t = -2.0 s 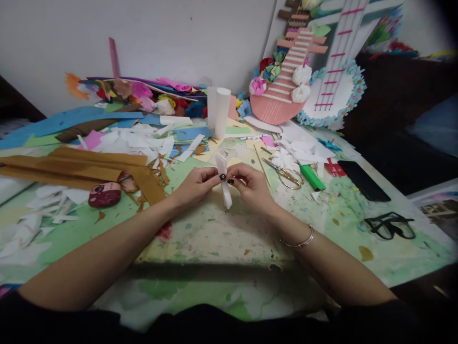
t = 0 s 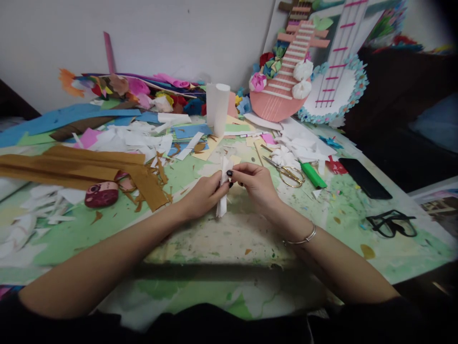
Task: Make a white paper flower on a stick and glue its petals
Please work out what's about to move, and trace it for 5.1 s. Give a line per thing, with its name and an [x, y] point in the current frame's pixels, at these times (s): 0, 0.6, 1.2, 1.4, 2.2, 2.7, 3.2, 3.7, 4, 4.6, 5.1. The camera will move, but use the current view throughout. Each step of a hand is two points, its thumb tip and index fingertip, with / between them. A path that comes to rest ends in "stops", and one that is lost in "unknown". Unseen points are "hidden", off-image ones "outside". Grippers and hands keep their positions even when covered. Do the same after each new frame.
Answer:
thin white string: [230, 180] [233, 174] [235, 169] [234, 171] [230, 179] [229, 173] [226, 183] stops
left hand: [229, 183]/[226, 188] [232, 182]/[230, 189] [230, 182]/[222, 194] [230, 183]/[221, 193] [228, 185]/[220, 194] [227, 180]/[221, 191] [225, 176]/[213, 192] [221, 180]/[218, 183] [224, 182]/[217, 185] [222, 184]/[219, 187] [222, 185]/[218, 188]
right hand: [228, 173]/[232, 172] [231, 172]/[237, 163] [232, 171]/[239, 163] [230, 172]/[232, 167] [229, 176]/[227, 165] [228, 175]/[227, 166] [231, 187]/[231, 191] [227, 183]/[228, 185] [230, 182]/[233, 185] [235, 184]/[239, 188] [235, 184]/[239, 189]

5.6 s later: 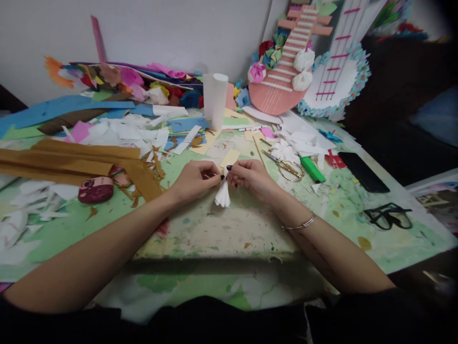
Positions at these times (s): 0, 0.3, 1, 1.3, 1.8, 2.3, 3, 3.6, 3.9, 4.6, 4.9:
pleated white paper: [224, 184] [224, 187] [224, 189] [225, 189] [220, 191] [221, 191] [221, 192] [221, 193] [223, 188] [224, 184] [225, 184]
left hand: [224, 178]/[221, 181] [223, 173]/[219, 179] [226, 181]/[225, 180] [226, 178]/[222, 180] [225, 191]/[223, 188] [225, 186]/[223, 179] [230, 184]/[223, 178] [226, 184]/[222, 176] [225, 182]/[223, 174] [225, 175]/[222, 174] [224, 176]/[220, 175]
right hand: [227, 169]/[231, 177] [224, 184]/[224, 179] [219, 180]/[227, 179] [221, 178]/[229, 177] [224, 184]/[228, 181] [231, 181]/[228, 179] [228, 181]/[228, 179] [229, 183]/[226, 181] [232, 178]/[226, 177] [228, 174]/[227, 172] [227, 176]/[224, 176]

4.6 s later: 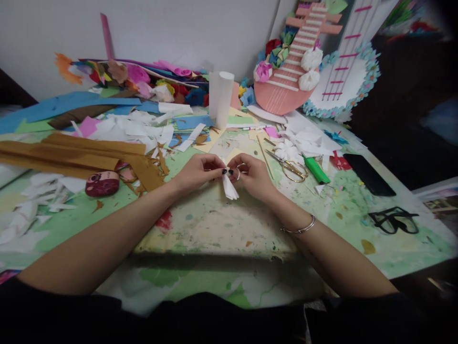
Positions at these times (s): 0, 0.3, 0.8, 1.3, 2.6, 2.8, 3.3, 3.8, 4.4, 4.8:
pleated white paper: [228, 182] [229, 182] [229, 186] [230, 192] [229, 192] [229, 189] [228, 186] [229, 187] [227, 179] [228, 178]
thin white string: [235, 173] [231, 172] [233, 171] [229, 178] [227, 178] [228, 177] [227, 175] stops
left hand: [228, 173]/[225, 172] [227, 174]/[224, 173] [227, 175]/[224, 174] [227, 185]/[225, 183] [228, 182]/[227, 172] [227, 181]/[227, 173] [224, 178]/[227, 176] [227, 177]/[226, 178] [225, 176]/[223, 178] [218, 176]/[215, 177]
right hand: [232, 172]/[230, 170] [230, 174]/[228, 174] [228, 174]/[229, 173] [230, 180]/[230, 175] [231, 180]/[229, 178] [233, 180]/[228, 179] [232, 175]/[227, 175] [234, 175]/[230, 174] [236, 176]/[230, 174] [241, 178]/[232, 177]

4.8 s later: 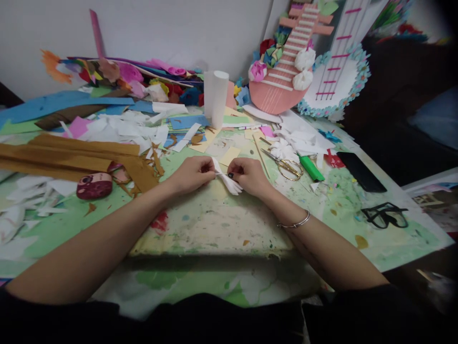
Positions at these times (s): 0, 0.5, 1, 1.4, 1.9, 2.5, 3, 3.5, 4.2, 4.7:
pleated white paper: [225, 178] [224, 178] [224, 180] [223, 181] [224, 181] [225, 172] [219, 175] [217, 178] [223, 193] [223, 186]
thin white string: [221, 174] [221, 174] [221, 176] [221, 177] [222, 177] [224, 164] [223, 165] [225, 167] [220, 181] [222, 175]
left hand: [214, 176]/[211, 177] [214, 175]/[214, 175] [215, 177]/[211, 178] [215, 178]/[212, 175] [216, 180]/[219, 178] [219, 164]/[219, 162] [219, 160]/[214, 163] [224, 162]/[217, 168] [226, 181]/[218, 184] [227, 176]/[219, 178]
right hand: [237, 177]/[229, 176] [233, 178]/[229, 177] [236, 178]/[229, 178] [231, 180]/[228, 180] [228, 172]/[234, 174] [232, 162]/[236, 166] [232, 161]/[236, 165] [233, 158]/[232, 164] [216, 172]/[224, 180] [222, 166]/[225, 173]

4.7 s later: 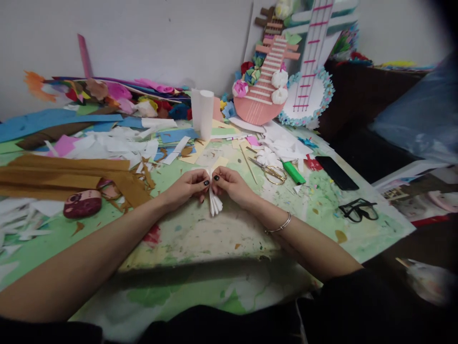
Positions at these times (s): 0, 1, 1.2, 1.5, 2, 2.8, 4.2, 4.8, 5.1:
pleated white paper: [213, 194] [211, 189] [212, 180] [210, 171] [209, 172] [210, 174] [211, 170] stops
thin white string: [211, 184] [221, 189] [220, 189] [211, 175] [213, 176] [215, 178] [211, 175] stops
gold-handled scissors: [268, 170] [266, 170] [266, 168] [268, 162] [239, 187] stops
left hand: [216, 185]/[208, 187] [215, 192]/[201, 193] [207, 188]/[201, 190] [208, 173]/[207, 173] [207, 174]/[210, 173] [208, 175]/[211, 175] [205, 171]/[213, 167] stops
right hand: [211, 176]/[214, 182] [270, 177]/[274, 177] [267, 174]/[268, 171] [265, 168]/[264, 156] [233, 199]/[241, 196] [232, 199]/[239, 201] [232, 200]/[238, 202] [233, 198]/[243, 201] [232, 200]/[242, 201]

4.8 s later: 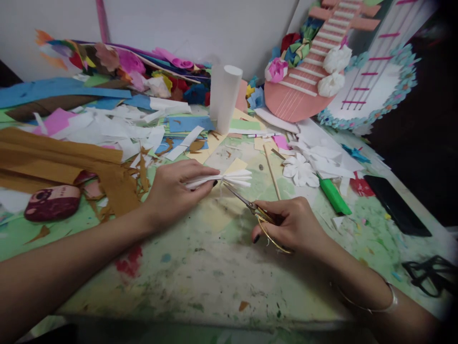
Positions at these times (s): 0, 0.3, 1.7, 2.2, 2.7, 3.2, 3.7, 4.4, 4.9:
pleated white paper: [220, 178] [221, 181] [215, 164] [223, 166] [220, 179] [231, 194] [228, 200] [225, 189] [225, 195]
gold-handled scissors: [255, 208] [252, 210] [277, 188] [291, 174] [295, 179] stops
left hand: [213, 180]/[222, 176] [214, 182]/[224, 180] [209, 168]/[218, 163] [213, 176]/[220, 167] [216, 187]/[215, 185] [228, 220]/[230, 204] [228, 204]/[220, 196] [224, 197]/[227, 183] [224, 199]/[223, 188]
right hand: [248, 231]/[260, 233] [247, 232]/[260, 233] [268, 198]/[275, 192] [301, 172]/[293, 163] [234, 177]/[231, 173] [240, 188]/[234, 188] [230, 197]/[228, 193] [230, 197]/[225, 185] [231, 203]/[226, 189]

